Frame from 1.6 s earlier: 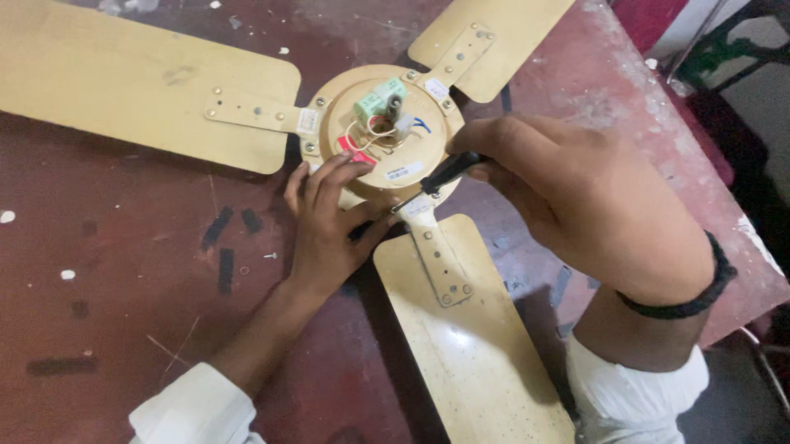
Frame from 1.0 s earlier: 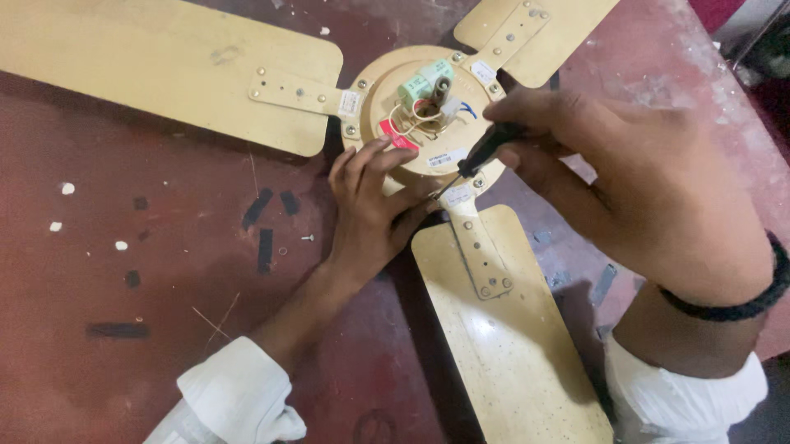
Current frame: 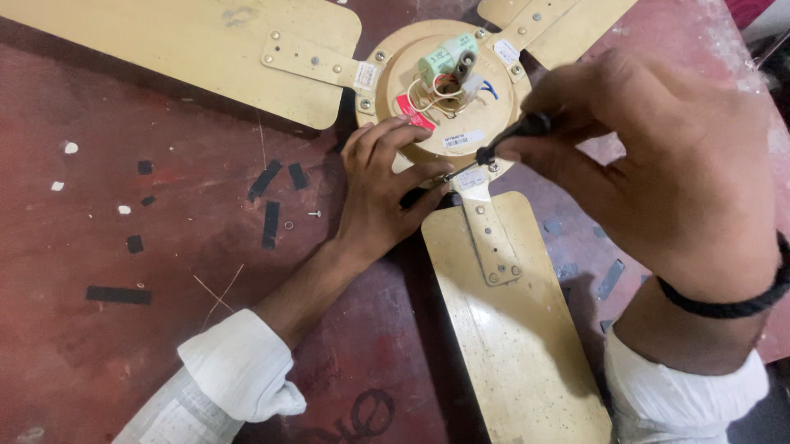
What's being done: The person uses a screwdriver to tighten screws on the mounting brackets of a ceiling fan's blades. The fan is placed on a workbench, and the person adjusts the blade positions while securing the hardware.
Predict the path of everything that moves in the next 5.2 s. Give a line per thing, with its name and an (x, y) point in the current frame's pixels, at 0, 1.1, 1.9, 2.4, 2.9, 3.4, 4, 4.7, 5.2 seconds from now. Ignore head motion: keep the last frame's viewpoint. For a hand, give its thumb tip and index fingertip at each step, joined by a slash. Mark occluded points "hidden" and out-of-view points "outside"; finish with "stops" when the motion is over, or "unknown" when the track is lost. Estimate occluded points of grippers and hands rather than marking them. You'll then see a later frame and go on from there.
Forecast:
black-handled screwdriver: (500, 144) (499, 139) (502, 147) (501, 147) (500, 146) (496, 148) (506, 146) (511, 130) (520, 130)
left hand: (445, 188)/(444, 170) (435, 175)/(439, 166) (440, 186)/(442, 170) (440, 187)/(442, 169) (438, 186)/(438, 171) (434, 184)/(439, 166) (448, 189)/(437, 171) (447, 186)/(433, 170) (448, 190)/(424, 177)
right hand: (510, 146)/(545, 104) (528, 129)/(533, 87) (515, 128)/(575, 121) (510, 117)/(588, 129) (523, 145)/(513, 114) (505, 148)/(540, 98) (536, 150)/(529, 115) (539, 129)/(537, 80) (560, 125)/(562, 78)

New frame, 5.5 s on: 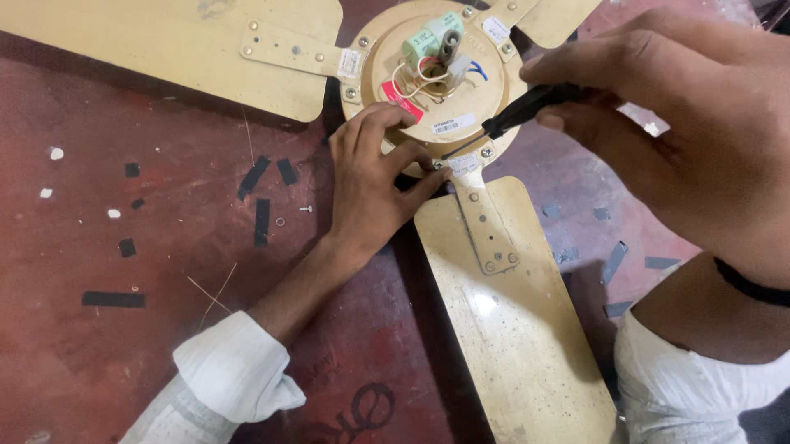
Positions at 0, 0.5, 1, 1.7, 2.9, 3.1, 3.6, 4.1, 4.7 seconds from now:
black-handled screwdriver: (509, 118) (521, 112) (499, 132) (550, 92) (560, 83) (549, 83) (526, 110) (511, 120) (523, 114)
left hand: (445, 176)/(421, 168) (437, 179)/(429, 160) (439, 181)/(435, 161) (438, 178)/(439, 160) (436, 168)/(441, 150) (441, 168)/(442, 148) (439, 169)/(437, 145) (435, 173)/(437, 151) (435, 170)/(435, 152)
right hand: (543, 109)/(543, 61) (574, 97)/(569, 55) (535, 126)/(532, 75) (599, 95)/(610, 36) (596, 93)/(596, 30) (575, 95)/(576, 29) (567, 118)/(595, 56) (544, 128)/(552, 81) (546, 126)/(558, 75)

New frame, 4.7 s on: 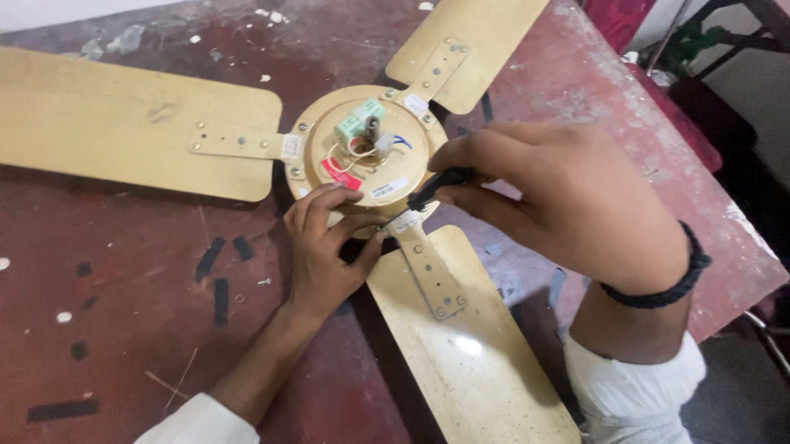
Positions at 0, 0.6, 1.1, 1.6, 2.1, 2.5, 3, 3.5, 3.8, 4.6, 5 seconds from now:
black-handled screwdriver: (427, 192) (413, 198) (410, 205) (407, 204) (410, 211) (414, 209) (379, 202) (397, 209) (406, 210) (397, 209) (395, 204)
right hand: (447, 199)/(445, 160) (442, 205)/(414, 165) (454, 221)/(410, 173) (443, 221)/(402, 171) (412, 194)/(491, 202) (378, 218)/(468, 215) (410, 197)/(376, 166) (401, 200)/(441, 181) (392, 195)/(456, 185) (416, 219)/(400, 182) (371, 223)/(422, 194)

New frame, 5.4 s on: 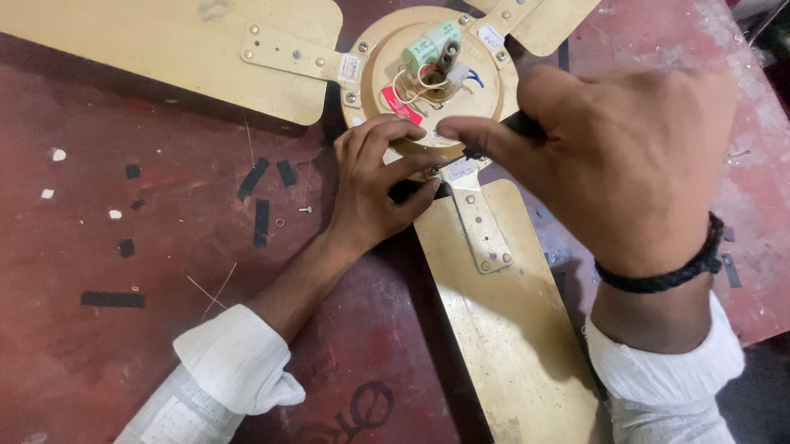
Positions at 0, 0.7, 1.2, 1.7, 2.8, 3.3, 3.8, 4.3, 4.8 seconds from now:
black-handled screwdriver: (479, 150) (460, 125) (484, 144) (474, 153) (467, 151) (478, 135) (468, 152) (476, 154) (478, 143)
left hand: (436, 183)/(438, 163) (432, 173)/(432, 159) (422, 179)/(438, 158) (438, 183)/(440, 168) (437, 175)/(433, 165) (429, 172)/(435, 155) (439, 185)/(438, 164) (431, 176)/(433, 167) (421, 166)/(432, 148)
right hand: (462, 137)/(557, 135) (487, 125)/(447, 60) (508, 139)/(532, 103) (458, 108)/(556, 146) (518, 162)/(489, 113) (496, 130)/(529, 93) (457, 128)/(547, 146) (451, 179)/(480, 85) (505, 153)/(528, 114)

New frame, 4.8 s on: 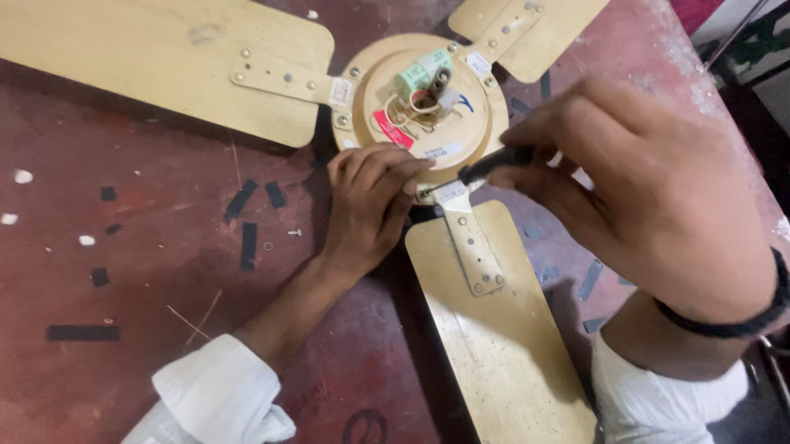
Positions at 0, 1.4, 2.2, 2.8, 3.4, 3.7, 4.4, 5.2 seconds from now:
black-handled screwdriver: (481, 168) (459, 162) (473, 168) (480, 172) (473, 167) (479, 152) (462, 175) (456, 174)
left hand: (417, 183)/(428, 165) (429, 192)/(429, 179) (420, 192)/(425, 176) (426, 197)/(426, 182) (427, 191)/(423, 178) (419, 188)/(424, 172) (429, 199)/(422, 186) (424, 191)/(418, 184)
right hand: (508, 178)/(532, 142) (502, 174)/(476, 132) (473, 139)/(542, 141) (434, 188)/(526, 175) (507, 169)/(501, 118) (511, 164)/(514, 112) (450, 133)/(535, 163) (492, 182)/(480, 138)

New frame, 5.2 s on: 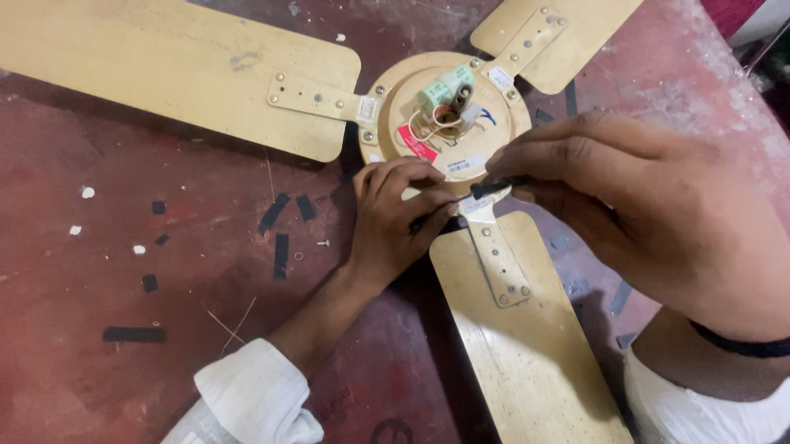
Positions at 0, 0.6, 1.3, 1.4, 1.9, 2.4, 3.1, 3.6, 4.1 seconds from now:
black-handled screwdriver: (489, 186) (496, 181) (523, 177) (518, 166) (504, 188) (504, 182) (500, 194) (534, 182) (503, 188)
right hand: (523, 192)/(512, 153) (491, 168)/(551, 148) (471, 201)/(555, 181) (486, 201)/(558, 165) (548, 193)/(527, 158) (520, 171)/(558, 147) (500, 171)/(577, 190) (557, 216)/(498, 192) (530, 202)/(524, 165)

